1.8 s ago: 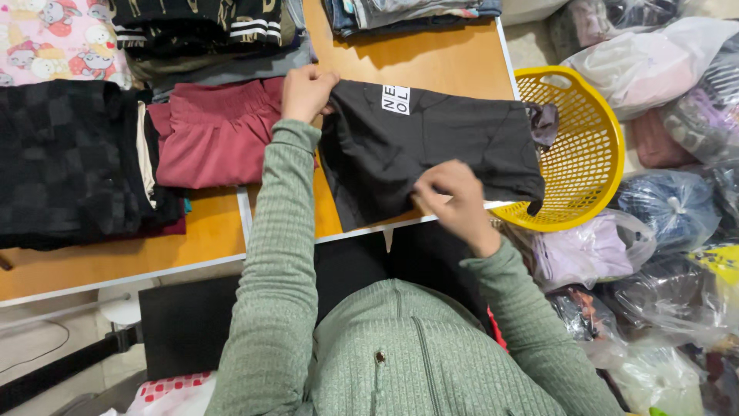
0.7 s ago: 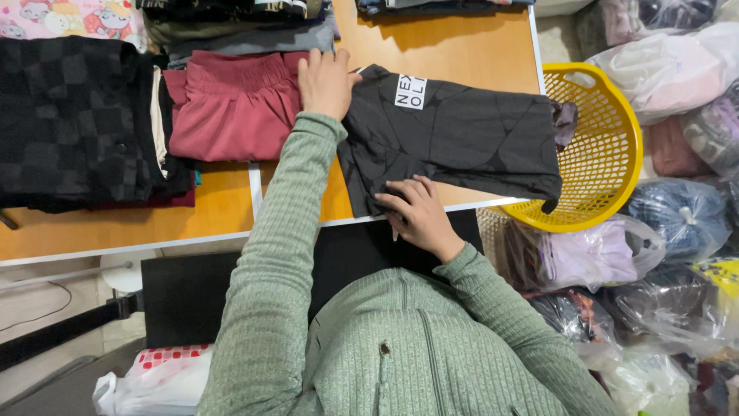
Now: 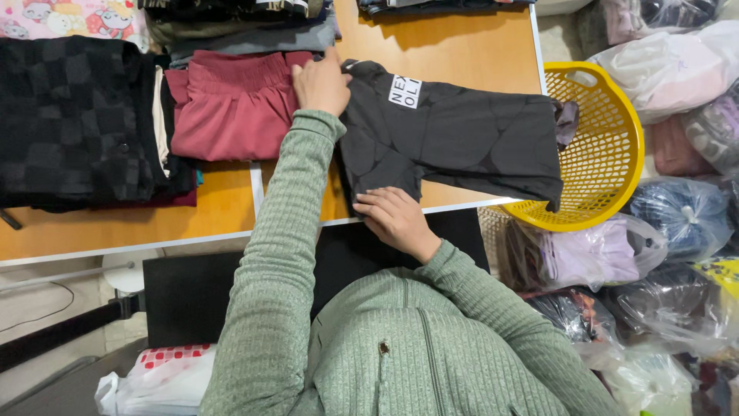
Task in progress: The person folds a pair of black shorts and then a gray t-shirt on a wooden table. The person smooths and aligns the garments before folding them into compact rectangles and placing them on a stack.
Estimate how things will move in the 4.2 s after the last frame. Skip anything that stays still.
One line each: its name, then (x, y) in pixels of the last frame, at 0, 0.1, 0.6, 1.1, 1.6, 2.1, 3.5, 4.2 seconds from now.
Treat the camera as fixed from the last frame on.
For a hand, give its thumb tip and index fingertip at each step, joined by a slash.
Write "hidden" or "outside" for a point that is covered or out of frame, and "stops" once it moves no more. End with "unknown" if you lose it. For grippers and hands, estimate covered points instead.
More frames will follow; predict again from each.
dark gray t-shirt with white lettering patch: (446, 139) (445, 137) (447, 126) (448, 125) (462, 125) (466, 126) (400, 123) (403, 125)
left hand: (348, 76)/(335, 63) (340, 78)/(328, 63) (409, 150)/(401, 123) (432, 188)/(417, 144) (376, 98)/(361, 73) (371, 83)/(356, 73) (358, 162)/(354, 159) (378, 144)/(379, 132)
right hand: (368, 217)/(361, 205) (362, 217)/(354, 204) (455, 147)/(459, 126) (464, 131)/(475, 96) (382, 225)/(378, 183) (396, 196)/(389, 174) (516, 184)/(520, 179) (485, 140)/(500, 114)

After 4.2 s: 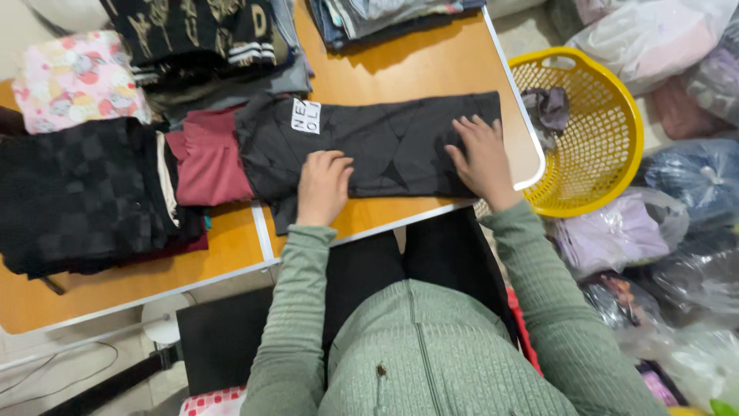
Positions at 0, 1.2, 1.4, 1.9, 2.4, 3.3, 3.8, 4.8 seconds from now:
dark gray t-shirt with white lettering patch: (369, 150) (412, 152) (418, 148) (411, 148) (420, 148) (412, 144) (408, 141) (411, 151)
left hand: (349, 172)/(348, 161) (439, 155)/(428, 116) (421, 149)/(404, 111) (408, 154)/(399, 113) (403, 151)/(394, 112) (385, 181)/(364, 143) (361, 218)/(354, 201) (356, 239)/(358, 218)
right hand: (449, 149)/(457, 123) (449, 142)/(476, 111) (451, 143)/(480, 109) (533, 159)/(569, 153) (553, 134)/(546, 132) (444, 148)/(466, 116) (405, 211)/(389, 184) (411, 216)/(397, 207)

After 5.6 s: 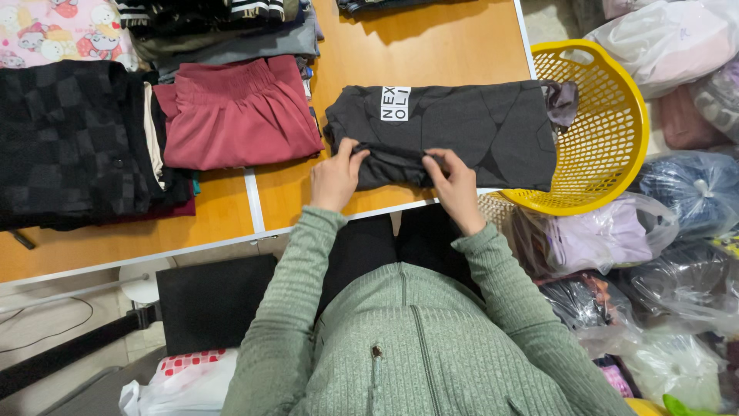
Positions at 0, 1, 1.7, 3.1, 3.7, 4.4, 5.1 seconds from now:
dark gray t-shirt with white lettering patch: (441, 134) (444, 136) (444, 137) (453, 144) (450, 148) (441, 152) (438, 151)
left hand: (365, 152)/(356, 146) (363, 150)/(354, 148) (402, 174)/(401, 139) (366, 133)/(352, 122) (376, 158)/(370, 142) (342, 97)/(337, 87) (356, 103)/(352, 110)
right hand: (425, 160)/(429, 150) (426, 150)/(434, 149) (424, 151)/(429, 141) (384, 202)/(386, 174) (374, 183)/(378, 164) (363, 193)/(368, 166) (353, 213)/(352, 177)

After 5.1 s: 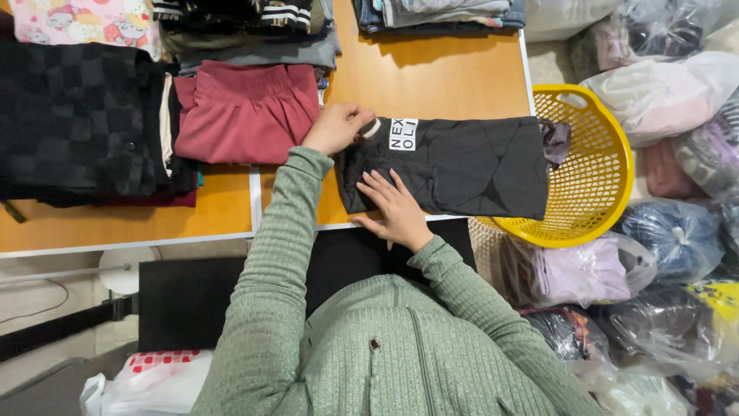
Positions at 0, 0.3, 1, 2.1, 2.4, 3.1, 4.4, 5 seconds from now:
left hand: (369, 115)/(365, 122) (335, 142)/(331, 143) (361, 144)/(355, 128) (378, 156)/(369, 118) (378, 138)/(348, 111) (352, 104)/(339, 93) (469, 186)/(477, 159) (456, 197)/(465, 171)
right hand: (357, 220)/(360, 184) (359, 218)/(360, 185) (358, 218)/(360, 184) (359, 220)/(358, 187) (389, 219)/(395, 192) (369, 186)/(368, 174) (465, 193)/(459, 197) (501, 162)/(508, 165)

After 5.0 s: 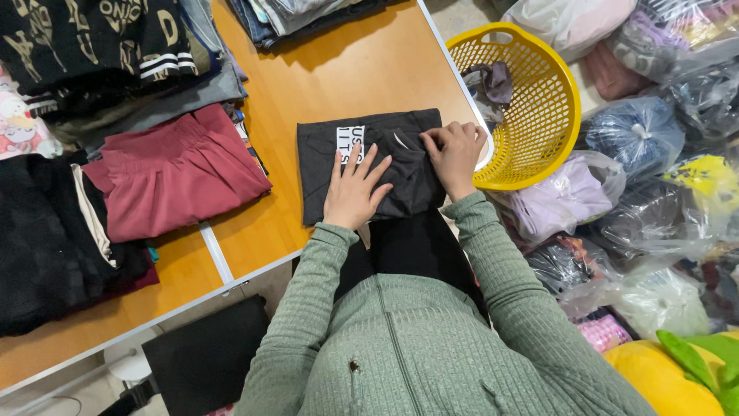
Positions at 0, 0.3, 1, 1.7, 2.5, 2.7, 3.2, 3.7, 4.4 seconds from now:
dark gray t-shirt with white lettering patch: (372, 168) (371, 167) (369, 165) (370, 166) (369, 166) (368, 166) (369, 168) (368, 162) (348, 167)
left hand: (390, 188)/(389, 159) (389, 188)/(388, 157) (389, 187)/(387, 157) (388, 187)/(387, 158) (388, 187)/(385, 158) (387, 187)/(384, 158) (387, 187)/(384, 158) (387, 185)/(383, 154) (353, 164)/(340, 135)
right hand: (423, 136)/(431, 136) (432, 130)/(440, 133) (526, 167)/(542, 169) (444, 129)/(456, 108) (435, 135)/(452, 92) (433, 124)/(455, 87) (406, 152)/(429, 120) (394, 161)/(406, 133) (393, 189)/(407, 160)

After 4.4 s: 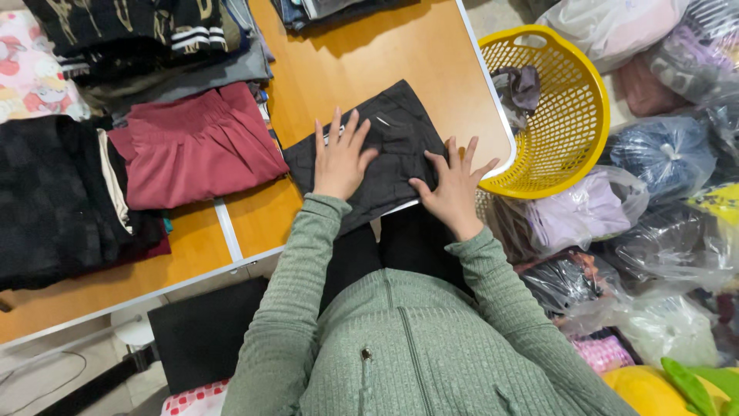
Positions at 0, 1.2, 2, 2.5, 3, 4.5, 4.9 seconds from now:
dark gray t-shirt with white lettering patch: (369, 156) (385, 171) (395, 168) (387, 166) (386, 167) (383, 161) (375, 161)
left hand: (375, 153)/(366, 122) (374, 156)/(373, 137) (386, 123)/(377, 79) (413, 136)/(410, 101) (394, 184)/(374, 150) (386, 181)/(371, 145) (373, 180)/(368, 148)
right hand: (411, 183)/(428, 156) (422, 159)/(428, 153) (438, 130)/(446, 112) (419, 140)/(429, 110) (391, 162)/(412, 128) (396, 146)/(416, 114) (391, 155)/(422, 123)

